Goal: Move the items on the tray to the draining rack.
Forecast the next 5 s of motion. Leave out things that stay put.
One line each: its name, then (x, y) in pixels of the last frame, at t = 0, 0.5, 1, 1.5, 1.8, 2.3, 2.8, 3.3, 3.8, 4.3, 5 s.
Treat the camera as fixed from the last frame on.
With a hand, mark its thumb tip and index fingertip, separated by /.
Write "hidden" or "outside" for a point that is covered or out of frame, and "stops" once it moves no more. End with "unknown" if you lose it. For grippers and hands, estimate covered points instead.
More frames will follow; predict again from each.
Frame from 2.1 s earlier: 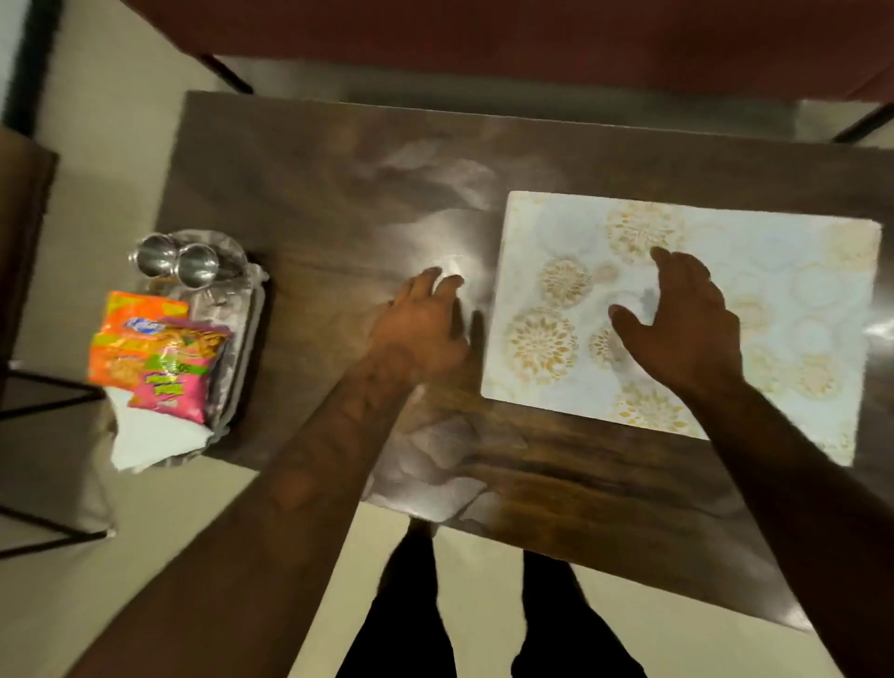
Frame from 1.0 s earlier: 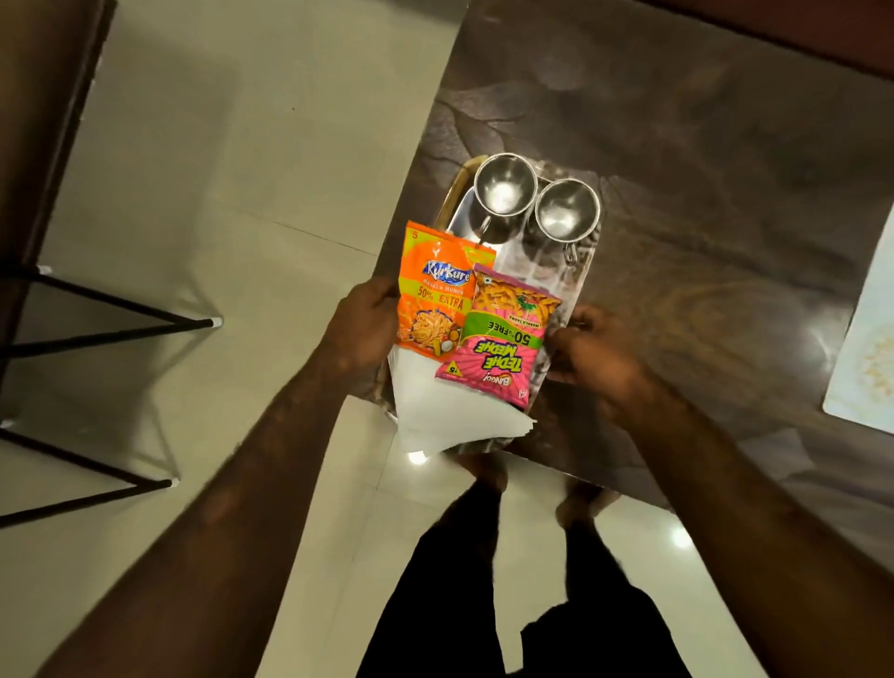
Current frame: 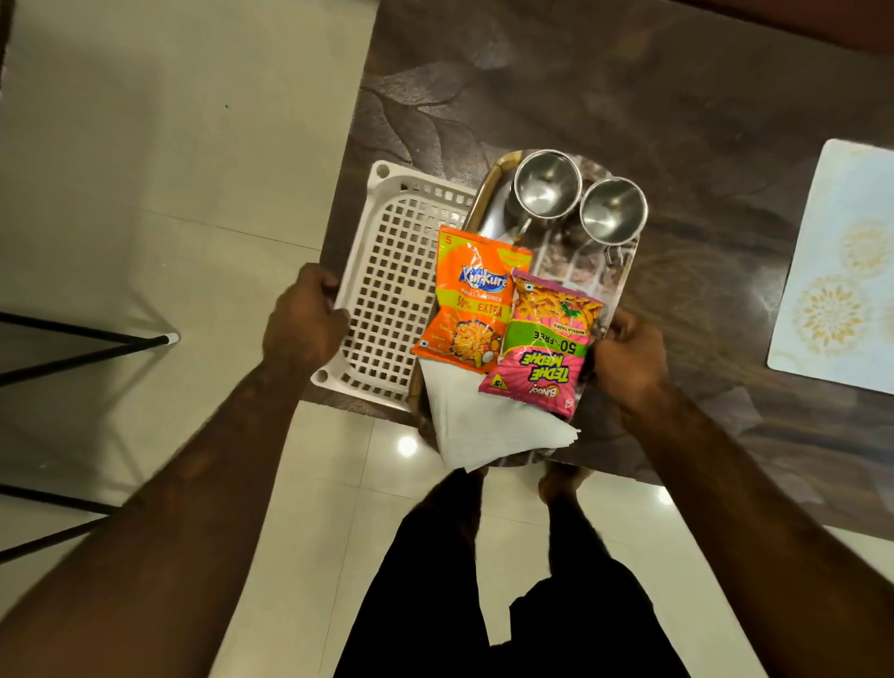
patterned serving tray: (531, 305) (545, 324) (542, 317) (550, 309) stops
white plastic draining rack: (408, 287) (376, 295) (390, 295) (397, 287) stops
steel cup: (546, 185) (554, 218) (555, 216) (560, 215) (557, 216) (391, 235) (374, 208) stops
steel cup: (613, 211) (614, 238) (613, 236) (615, 234) (610, 235) (500, 232) (429, 221) stops
orange Kurkure snack packet: (475, 301) (494, 321) (492, 320) (490, 336) (490, 336) (490, 336) (490, 336) (490, 336) (486, 318) (362, 322) (326, 304)
pink Tedhe Medhe snack packet: (545, 344) (559, 358) (558, 350) (559, 345) (559, 345) (559, 345) (559, 345) (559, 345) (561, 359) (475, 357) (408, 343)
white folded liner paper: (486, 424) (507, 432) (510, 427) (510, 426) (510, 426) (510, 426) (510, 426) (510, 426) (510, 426) (510, 426) (502, 417)
left hand: (346, 314)/(335, 289) (305, 319)/(299, 296) (333, 319)/(311, 298) (569, 262)/(545, 184) (559, 254)/(546, 185) (408, 270)/(367, 207) (392, 240)/(352, 176) (467, 329)/(446, 317) (475, 328)/(476, 317) (341, 336)/(347, 328) (423, 394)/(422, 389)
right hand: (588, 347)/(576, 324) (600, 356)/(589, 341) (600, 342)/(603, 346) (590, 273)/(641, 211) (588, 266)/(626, 213) (475, 270)/(502, 199) (421, 253)/(449, 197) (547, 306)/(576, 264) (563, 320)/(569, 318) (491, 311)/(495, 318) (508, 392)/(516, 375)

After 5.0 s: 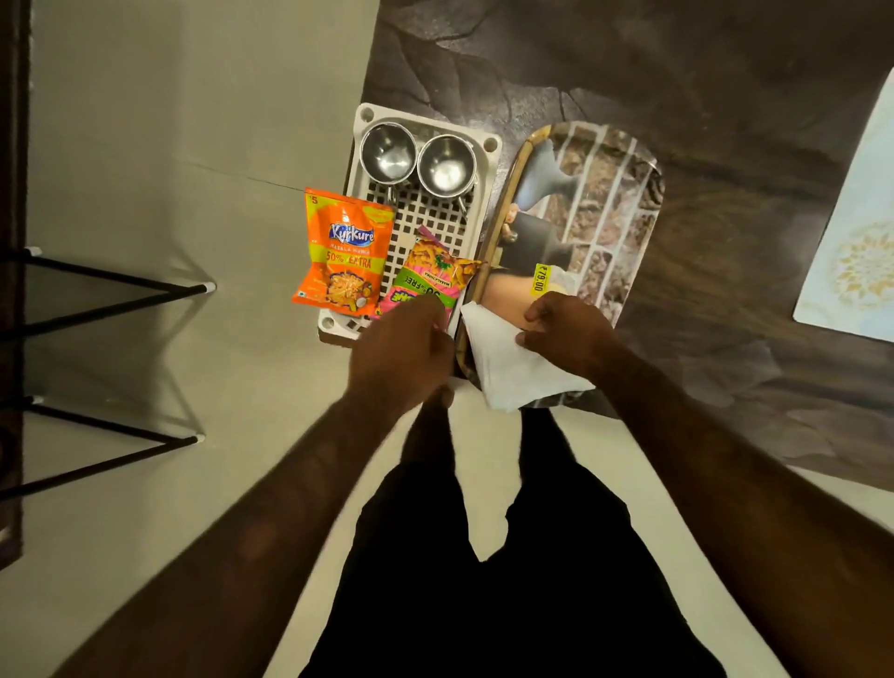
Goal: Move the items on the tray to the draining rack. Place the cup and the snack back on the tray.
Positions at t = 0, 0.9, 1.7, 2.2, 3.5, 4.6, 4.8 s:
steel cup: (388, 154) (388, 154) (388, 154) (388, 154) (388, 154) (394, 153) (425, 136)
steel cup: (447, 166) (447, 166) (447, 166) (447, 166) (447, 166) (444, 166) (486, 164)
left hand: (436, 337)/(435, 332) (508, 375)/(506, 374) (501, 379)/(504, 368) (505, 381)/(500, 387) (521, 378)/(494, 399) (407, 185)/(393, 123) (437, 176)/(427, 98)
right hand: (520, 338)/(529, 323) (503, 337)/(501, 340) (532, 337)/(519, 327) (506, 347)/(499, 331) (532, 331)/(523, 312) (438, 200)/(455, 130) (464, 198)/(501, 134)

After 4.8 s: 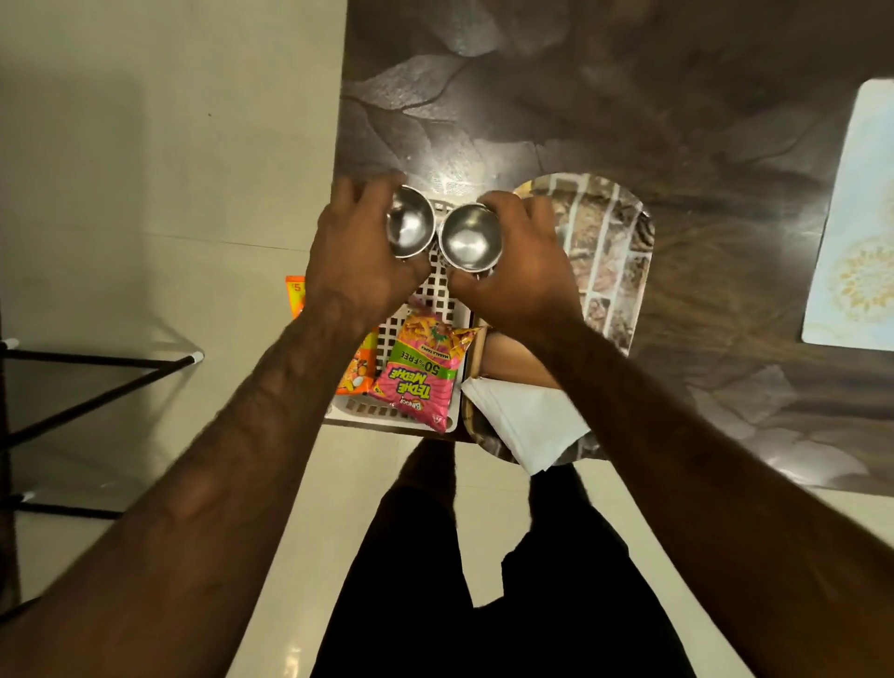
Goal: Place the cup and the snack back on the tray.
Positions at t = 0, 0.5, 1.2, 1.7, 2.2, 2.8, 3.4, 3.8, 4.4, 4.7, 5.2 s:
steel cup: (405, 221) (558, 220) stops
steel cup: (471, 238) (627, 224) stops
pink Tedhe Medhe snack packet: (423, 365) (423, 365) (423, 365) (423, 365) (423, 365) (423, 365) (421, 375) (440, 339) (533, 337) (538, 327) (534, 320)
left hand: (422, 258)/(402, 181) (571, 255)/(551, 190) (555, 278)/(543, 186) (570, 273)/(542, 189) (566, 274)/(540, 183) (323, 302)/(298, 254) (412, 356)/(391, 314) (451, 354)/(438, 330) (526, 339)/(507, 329) (529, 322)/(517, 315) (524, 320)/(507, 300)
right hand: (453, 275)/(482, 205) (599, 249)/(646, 206) (602, 276)/(644, 205) (606, 260)/(637, 191) (598, 259)/(637, 194) (495, 330)/(476, 324) (432, 348)/(441, 340) (457, 333)/(469, 298) (538, 322)/(542, 322) (543, 305)/(553, 306) (536, 298)/(566, 291)

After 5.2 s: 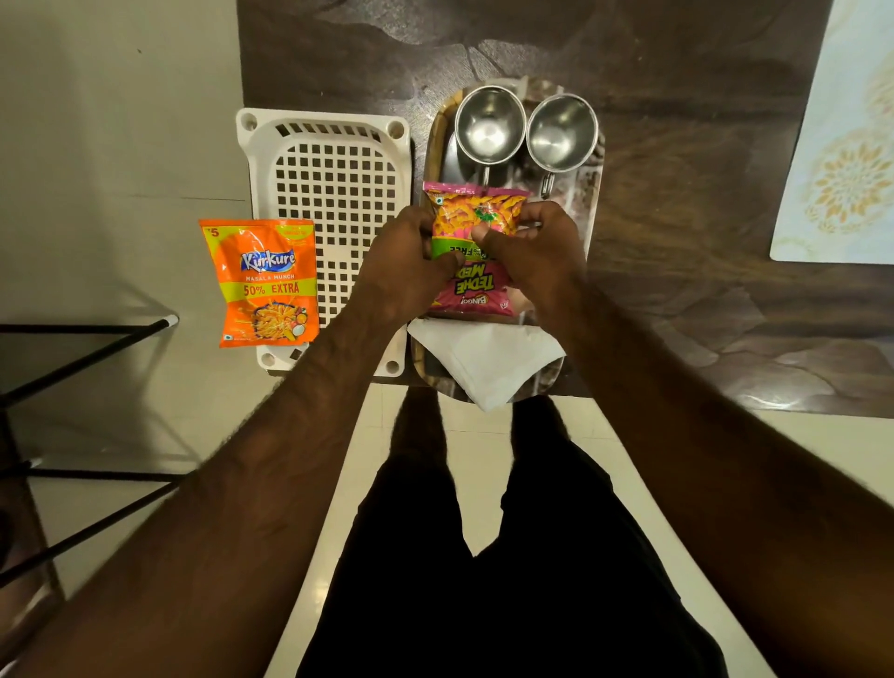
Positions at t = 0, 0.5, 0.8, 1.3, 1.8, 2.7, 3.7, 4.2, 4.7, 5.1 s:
white plastic draining rack: (330, 242) (330, 242) (330, 242) (330, 242) (330, 242) (330, 242) (330, 242) (330, 242) (328, 254) (316, 255)
orange Kurkure snack packet: (264, 282) (264, 282) (270, 283) (286, 266) (361, 276) (535, 298) (546, 262) (568, 267) stops
pink Tedhe Medhe snack packet: (472, 252) (464, 259) (464, 259) (464, 259) (464, 259) (464, 259) (472, 252) (453, 262) stops
left hand: (462, 252)/(443, 232) (394, 262)/(372, 236) (225, 270)/(188, 254) (241, 286)/(232, 285) (293, 261)/(275, 245) (516, 246)/(517, 223) (465, 268)/(480, 228) (334, 307)/(333, 273) (282, 347)/(274, 342) (268, 347)/(275, 341)
right hand: (473, 227)/(511, 218) (482, 244)/(481, 238) (357, 271)/(355, 259) (308, 284)/(314, 224) (396, 224)/(402, 221) (565, 281)/(562, 272) (572, 248)/(606, 207) (461, 223)/(440, 214) (357, 160)/(338, 108) (355, 141)/(319, 111)

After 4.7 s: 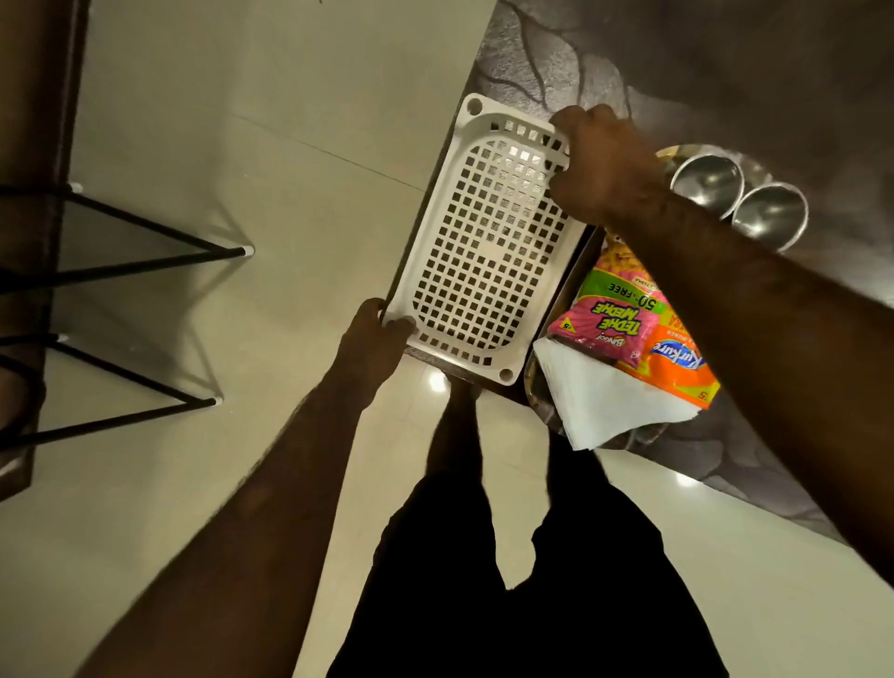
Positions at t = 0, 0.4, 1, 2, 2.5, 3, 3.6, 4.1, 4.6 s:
patterned serving tray: (654, 296) (654, 296) (654, 296) (650, 297) (692, 308) (796, 335) outside outside outside
steel cup: (705, 186) (705, 186) (705, 186) (707, 189) (797, 197) outside outside outside outside
steel cup: (770, 218) (770, 218) hidden (768, 222) (848, 248) outside outside outside outside
orange Kurkure snack packet: (680, 350) (680, 350) (680, 350) (680, 329) (704, 348) (760, 384) outside outside outside
pink Tedhe Medhe snack packet: (617, 301) (617, 301) (617, 301) (618, 297) (663, 292) (817, 302) outside outside outside
white folded liner paper: (603, 396) (603, 396) (603, 396) (605, 398) (619, 394) (684, 367) outside outside outside
left hand: (406, 319)/(394, 311) (393, 314)/(396, 310) (419, 344)/(421, 340) (583, 416)/(563, 410) (602, 410)/(564, 390) (683, 367)/(660, 336) outside outside outside
right hand: (560, 174)/(557, 122) (566, 157)/(538, 118) (669, 131)/(656, 87) (726, 129)/(709, 163) (826, 137)/(794, 184) outside outside outside outside

